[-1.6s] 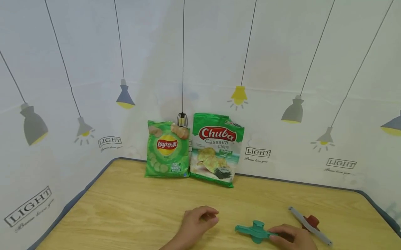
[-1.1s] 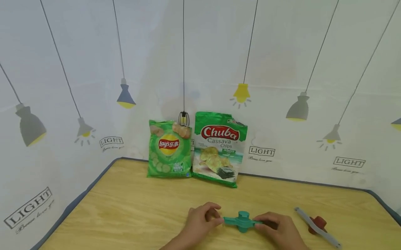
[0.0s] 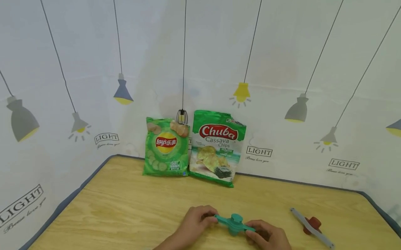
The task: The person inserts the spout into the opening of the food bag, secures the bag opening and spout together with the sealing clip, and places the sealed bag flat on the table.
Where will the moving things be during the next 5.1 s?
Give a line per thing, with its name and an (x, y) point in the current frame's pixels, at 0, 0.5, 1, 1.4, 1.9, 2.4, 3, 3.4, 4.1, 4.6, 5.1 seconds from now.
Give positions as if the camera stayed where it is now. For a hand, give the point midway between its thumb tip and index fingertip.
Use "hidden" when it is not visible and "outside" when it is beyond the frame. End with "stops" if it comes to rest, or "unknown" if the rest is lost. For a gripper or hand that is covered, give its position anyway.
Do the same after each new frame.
teal sealing clip: (234, 225) (234, 223) (233, 223) (231, 223) (231, 224) (229, 225) (227, 229) (226, 233) (230, 226) stops
teal capped spout: (236, 223) (235, 222) (235, 221) (233, 221) (232, 223) (231, 224) (228, 233) (225, 239) (231, 226) (230, 231) (227, 235)
left hand: (219, 213) (218, 210) (218, 209) (216, 208) (215, 209) (217, 210) (215, 209) (216, 210) (223, 210) (231, 224) (230, 224)
right hand: (243, 222) (243, 221) (244, 223) (243, 223) (242, 223) (240, 224) (236, 232) (234, 237) (237, 230) (236, 232) (234, 233)

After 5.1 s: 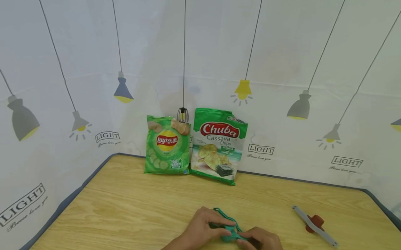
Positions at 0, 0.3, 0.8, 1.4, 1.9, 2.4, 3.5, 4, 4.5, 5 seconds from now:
teal sealing clip: (231, 224) (231, 223) (233, 233) (246, 218) (254, 210) (259, 207) stops
teal capped spout: (229, 233) (229, 232) (226, 225) (224, 223) (224, 230) (224, 229) (223, 221) (222, 227) (224, 224) (228, 217)
green Lay's chip bag: (168, 146) (168, 146) (168, 146) (168, 146) (168, 146) (168, 146) (168, 146) (170, 146) (172, 151) (169, 157)
left hand: (232, 222) (231, 221) (230, 216) (227, 210) (227, 215) (227, 213) (160, 162) (163, 164) (166, 171) (167, 167)
right hand: (236, 231) (236, 230) (234, 234) (252, 221) (260, 215) (260, 210) (222, 211) (220, 216) (221, 219) (225, 212)

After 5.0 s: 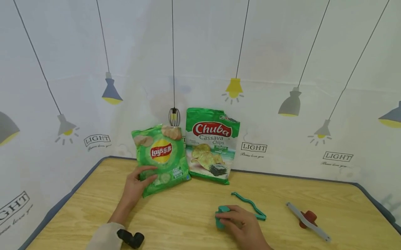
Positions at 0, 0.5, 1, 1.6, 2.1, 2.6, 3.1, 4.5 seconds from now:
teal capped spout: (222, 217) (226, 213) (228, 208) (242, 188) (243, 171) (240, 162) (226, 172) (226, 175)
green Lay's chip bag: (161, 159) (160, 165) (165, 168) (176, 176) (192, 189) (199, 197) stops
left hand: (159, 168) (160, 165) (164, 161) (173, 168) (184, 179) (190, 185) (187, 176) (219, 177)
right hand: (219, 212) (223, 204) (227, 199) (241, 182) (241, 168) (238, 161) (225, 172) (227, 171)

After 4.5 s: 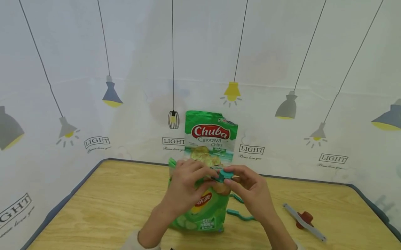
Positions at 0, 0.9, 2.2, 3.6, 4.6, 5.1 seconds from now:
teal sealing clip: (241, 212) (241, 212) (241, 212) (243, 212) (248, 199) (257, 184)
right hand: (225, 172) (229, 172) (256, 204) (255, 211) (262, 201) (264, 187)

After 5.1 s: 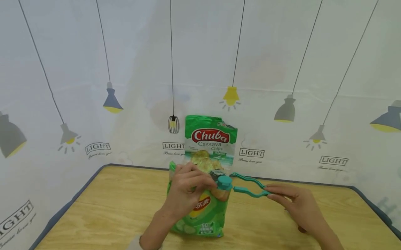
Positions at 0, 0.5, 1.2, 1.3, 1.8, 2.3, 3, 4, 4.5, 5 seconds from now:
teal sealing clip: (252, 187) (252, 184) (236, 187) (235, 188) (229, 193) (223, 197) (221, 195) (220, 192) stops
right hand: (265, 190) (268, 183) (251, 186) (251, 187) (244, 190) (238, 190) (238, 188) (237, 187) (237, 188) (230, 192)

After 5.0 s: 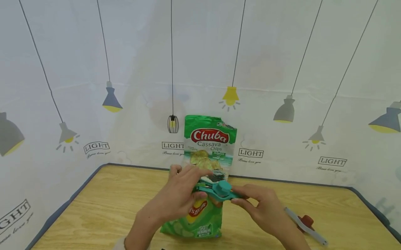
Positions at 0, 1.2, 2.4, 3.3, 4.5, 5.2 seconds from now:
green Lay's chip bag: (194, 206) (194, 206) (195, 207) (195, 207) (199, 212) (201, 213)
left hand: (212, 181) (212, 177) (207, 180) (206, 179) (208, 178) (208, 173)
right hand: (230, 191) (225, 198) (223, 193) (224, 190) stops

